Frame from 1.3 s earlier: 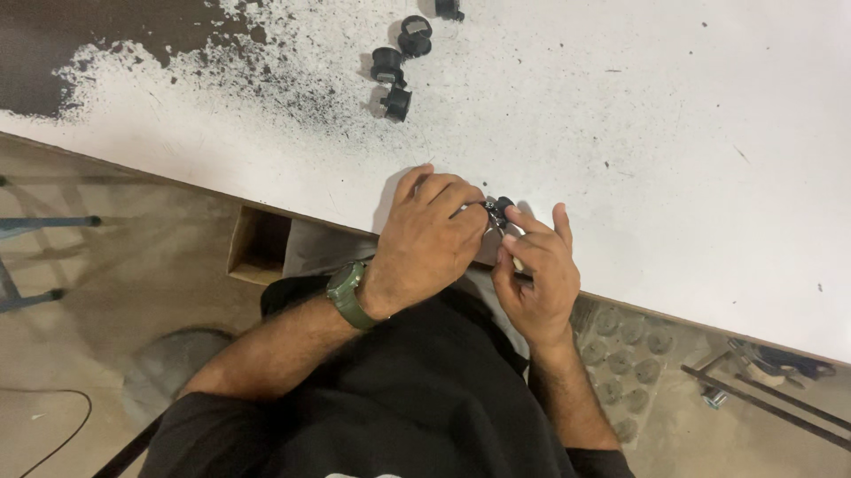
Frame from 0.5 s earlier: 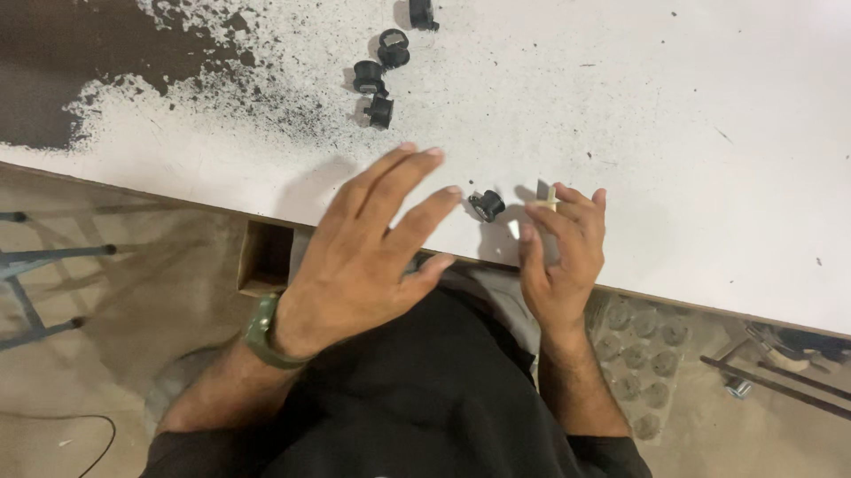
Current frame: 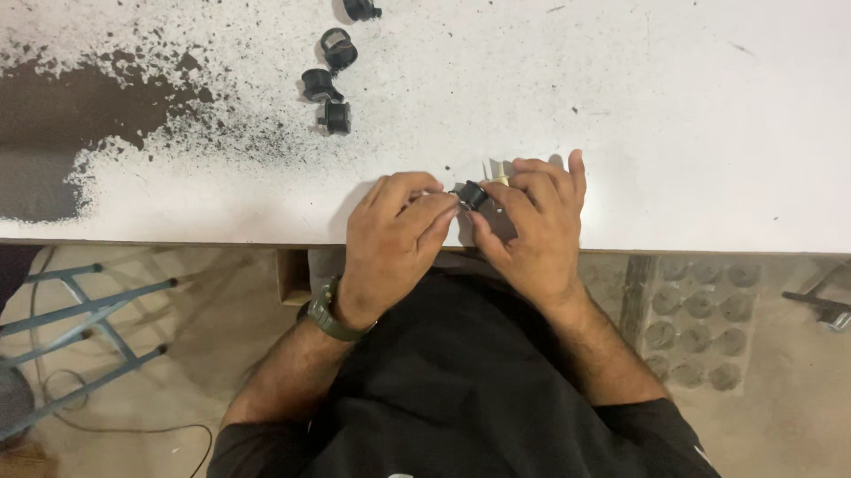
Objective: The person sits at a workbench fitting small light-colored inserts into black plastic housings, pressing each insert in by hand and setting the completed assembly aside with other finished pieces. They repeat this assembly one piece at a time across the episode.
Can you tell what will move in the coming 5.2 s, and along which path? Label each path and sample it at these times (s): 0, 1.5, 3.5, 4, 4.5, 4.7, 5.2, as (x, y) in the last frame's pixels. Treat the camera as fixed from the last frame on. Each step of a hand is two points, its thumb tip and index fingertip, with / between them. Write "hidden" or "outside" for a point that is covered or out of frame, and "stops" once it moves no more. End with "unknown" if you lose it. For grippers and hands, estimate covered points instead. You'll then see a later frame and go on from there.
small blade with taped handle: (499, 173) (497, 230) hidden hidden hidden (495, 124) (504, 130)
black plastic spool housing: (471, 195) (475, 201) hidden hidden outside stops
black plastic spool housing: (335, 118) (335, 118) hidden hidden hidden (439, 171) (481, 157)
left hand: (449, 213)/(447, 197) (461, 218)/(445, 212) (302, 135)/(298, 114) (325, 130)/(335, 119) (397, 166)/(397, 142) (440, 195)/(439, 168) (450, 200)/(449, 188)
right hand: (475, 217)/(486, 188) (485, 226)/(487, 218) unknown

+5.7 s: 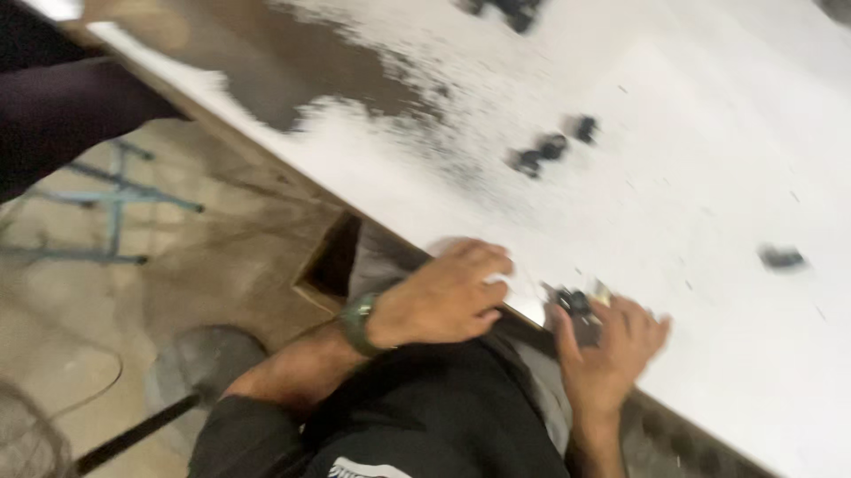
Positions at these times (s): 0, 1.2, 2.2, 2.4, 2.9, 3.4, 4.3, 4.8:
small blade with taped handle: (601, 293) (576, 354) (572, 354) (564, 351) (568, 344) (589, 307) (589, 316) (594, 312)
black plastic spool housing: (572, 301) (594, 314) (601, 319) (595, 317) (586, 313) (602, 320) (608, 329) (606, 326)
left hand: (499, 317)/(499, 299) (555, 324)/(565, 314) (545, 321)/(545, 317) (543, 323)/(543, 318) (536, 325)/(545, 316) (540, 318)/(554, 296) (551, 316)/(556, 308) (548, 320)/(545, 311)
right hand: (562, 317)/(593, 307) (569, 346)/(581, 341) (562, 345)/(573, 342) (559, 346)/(569, 348) (564, 338)/(568, 336) (557, 325)/(582, 310) (551, 333)/(578, 320) (564, 333)/(587, 320)

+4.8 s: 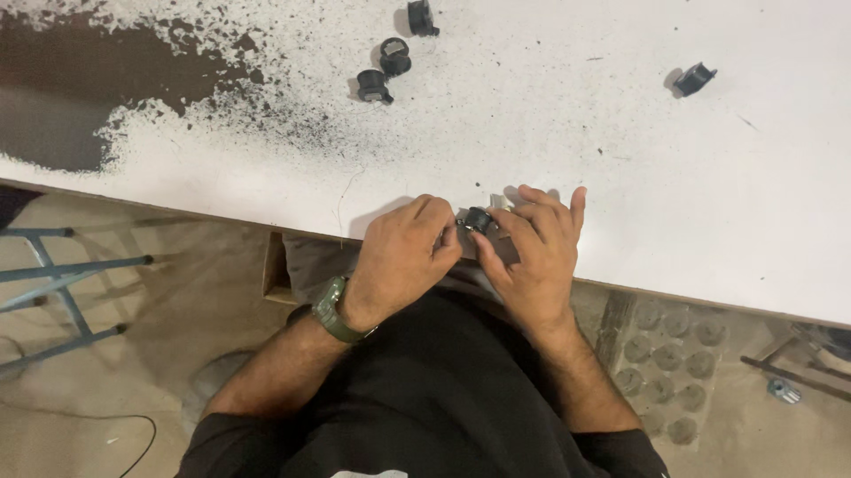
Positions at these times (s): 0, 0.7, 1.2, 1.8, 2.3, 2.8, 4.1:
small blade with taped handle: (499, 203) (517, 242) (581, 196) (491, 190) (501, 204) (494, 255) (495, 256)
black plastic spool housing: (476, 219) (502, 213) (796, 90) stops
black plastic spool housing: (374, 86) (374, 86) (396, 104) (456, 214) (472, 221) stops
left hand: (452, 232)/(444, 225) (473, 255)/(472, 240) (403, 125)/(399, 99) (450, 231)/(450, 195) (457, 240)/(456, 232) (460, 242)/(456, 232) (465, 245)/(461, 238)
right hand: (479, 237)/(493, 214) (513, 231)/(516, 221) (580, 214)/(579, 199) (465, 239)/(478, 199) (479, 242)/(492, 220) (485, 251)/(490, 241) (484, 249)/(486, 242)

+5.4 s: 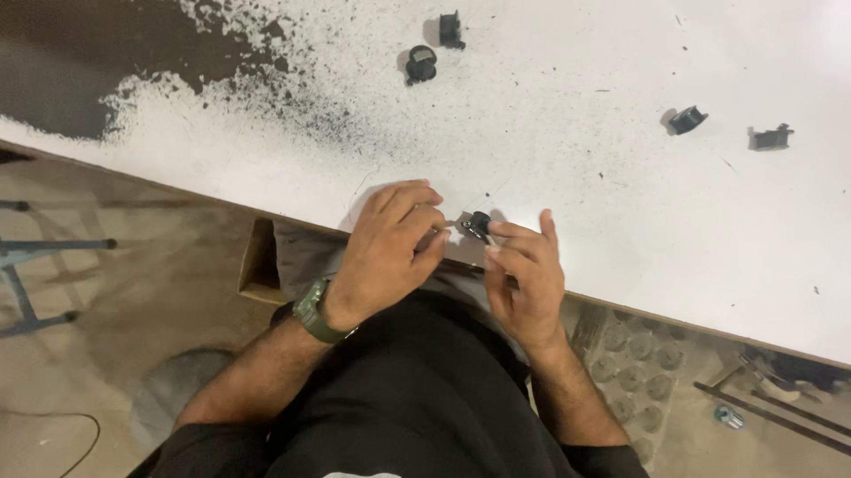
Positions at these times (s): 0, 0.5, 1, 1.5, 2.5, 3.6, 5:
small blade with taped handle: (497, 252) (500, 218) (500, 223) (500, 226) (501, 273) (524, 219) (520, 281)
black plastic spool housing: (477, 226) (471, 233) (468, 236) (468, 242) (489, 241) (771, 129) (771, 129)
black plastic spool housing: (420, 64) (420, 64) (420, 64) (420, 64) (420, 64) (497, 231) (508, 245)
left hand: (443, 240)/(442, 224) (468, 233)/(464, 223) (462, 245)/(468, 232) (469, 241)/(468, 233) (480, 255)/(472, 248) (440, 175)/(435, 168) (491, 260)/(494, 256)
right hand: (495, 250)/(492, 250) (472, 250)/(491, 227) (472, 255)/(491, 236) (473, 258)/(489, 239) (495, 265)/(502, 256) (490, 251)/(514, 228) (508, 272)/(519, 265)

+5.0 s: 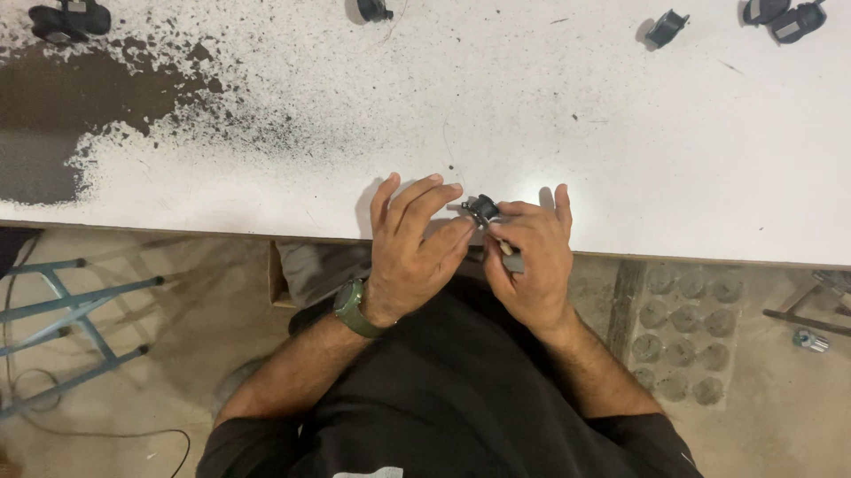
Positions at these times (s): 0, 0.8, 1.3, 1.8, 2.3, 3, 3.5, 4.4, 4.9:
small blade with taped handle: (503, 244) (497, 251) (491, 244) (504, 186) (506, 193) (502, 241) (517, 234) (555, 172) (526, 170)
black plastic spool housing: (481, 210) (475, 209) (476, 210) (483, 209) (483, 215) (491, 215) (507, 201) (748, 56) (748, 56)
black plastic spool housing: (374, 9) (374, 9) (374, 9) (374, 9) (374, 9) (374, 9) (374, 9) (438, 146) (500, 192)
left hand: (468, 229)/(468, 224) (463, 225)/(460, 222) (460, 224)/(461, 216) (470, 216)/(468, 193) (469, 230)/(467, 223) (470, 225)/(461, 222) (480, 243)/(477, 235) (422, 159)/(456, 121) (479, 221)/(480, 167)
right hand: (491, 238)/(495, 228) (484, 243)/(488, 239) (484, 236)/(481, 233) (480, 229)/(495, 196) (480, 231)/(494, 204) (496, 238)/(504, 229) (515, 224)/(517, 212) (551, 198)/(540, 183) (490, 212)/(512, 187)

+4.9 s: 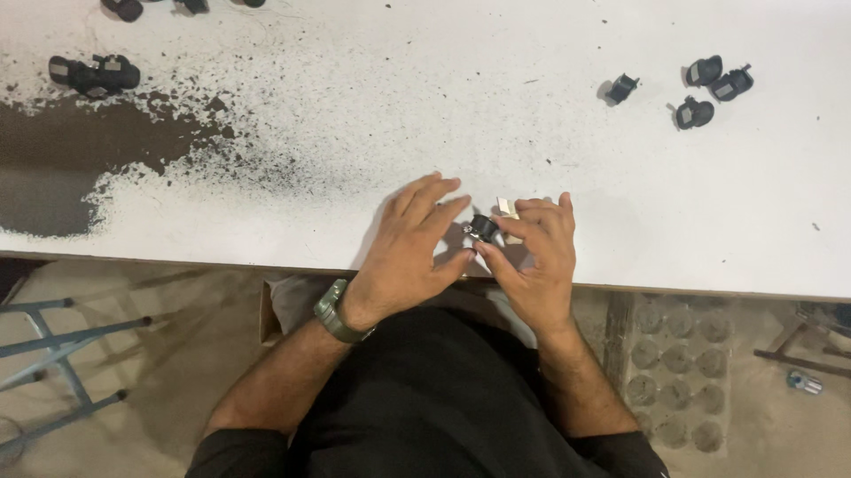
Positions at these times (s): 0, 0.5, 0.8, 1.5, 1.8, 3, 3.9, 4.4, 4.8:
small blade with taped handle: (507, 208) (525, 211) (528, 211) (499, 217) (506, 245) (496, 266) (489, 266) (507, 213) (504, 220)
black plastic spool housing: (484, 228) (501, 227) (504, 232) (472, 229) (471, 228) (475, 230) (469, 231) (474, 232) (481, 235)
left hand: (465, 255)/(465, 205) (450, 259)/(446, 225) (497, 272)/(510, 251) (467, 262)/(451, 236) (462, 252)/(454, 238) (468, 253)/(464, 252) (455, 251)/(457, 238) (458, 239)/(458, 210) (457, 246)/(456, 234)
right hand: (476, 246)/(495, 223) (495, 244)/(514, 229) (495, 249)/(518, 229) (470, 248)/(490, 228) (491, 256)/(496, 244) (485, 261)/(485, 250) (483, 255)/(477, 252) (482, 258)/(492, 224) (481, 254)/(491, 230)

